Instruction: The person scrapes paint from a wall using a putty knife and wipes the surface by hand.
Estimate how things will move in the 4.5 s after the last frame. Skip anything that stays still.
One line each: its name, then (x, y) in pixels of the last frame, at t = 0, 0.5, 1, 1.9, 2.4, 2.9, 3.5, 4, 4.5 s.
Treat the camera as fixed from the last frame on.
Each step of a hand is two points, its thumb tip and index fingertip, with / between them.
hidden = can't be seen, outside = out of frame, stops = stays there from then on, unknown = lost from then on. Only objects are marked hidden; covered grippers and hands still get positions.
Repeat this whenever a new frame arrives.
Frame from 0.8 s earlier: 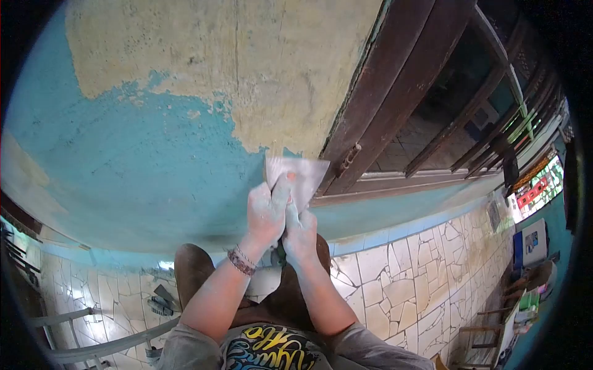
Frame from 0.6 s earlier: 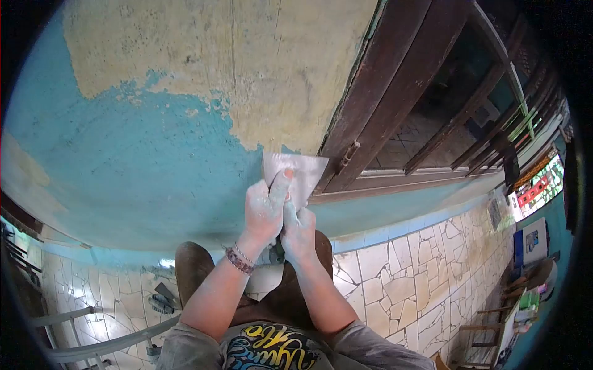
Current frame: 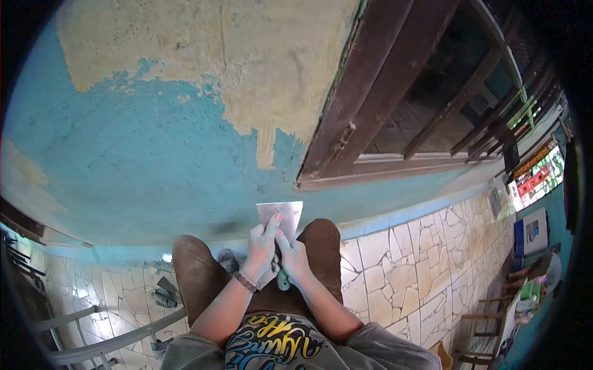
wide metal putty knife with green handle: (281, 235) (290, 235) (292, 200) (291, 198) stops
left hand: (275, 218)/(279, 227) (247, 212)/(247, 205) (283, 183)/(286, 200) (289, 179)/(290, 195) (287, 181)/(289, 199) (289, 178)/(290, 196) (288, 182)/(290, 198) (288, 180)/(289, 198) (292, 174)/(291, 192)
right hand: (279, 232)/(272, 246) (286, 238)/(278, 250) (287, 200)/(281, 207) (286, 196)/(279, 208) (286, 197)/(279, 208) (285, 200)/(279, 215) (287, 196)/(280, 213) (291, 193)/(281, 211) (291, 192)/(282, 210)

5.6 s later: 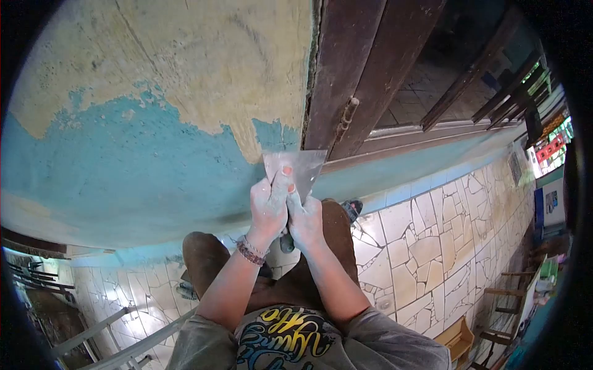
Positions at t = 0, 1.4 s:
left hand: (286, 171)/(290, 185) (281, 158)/(287, 176)

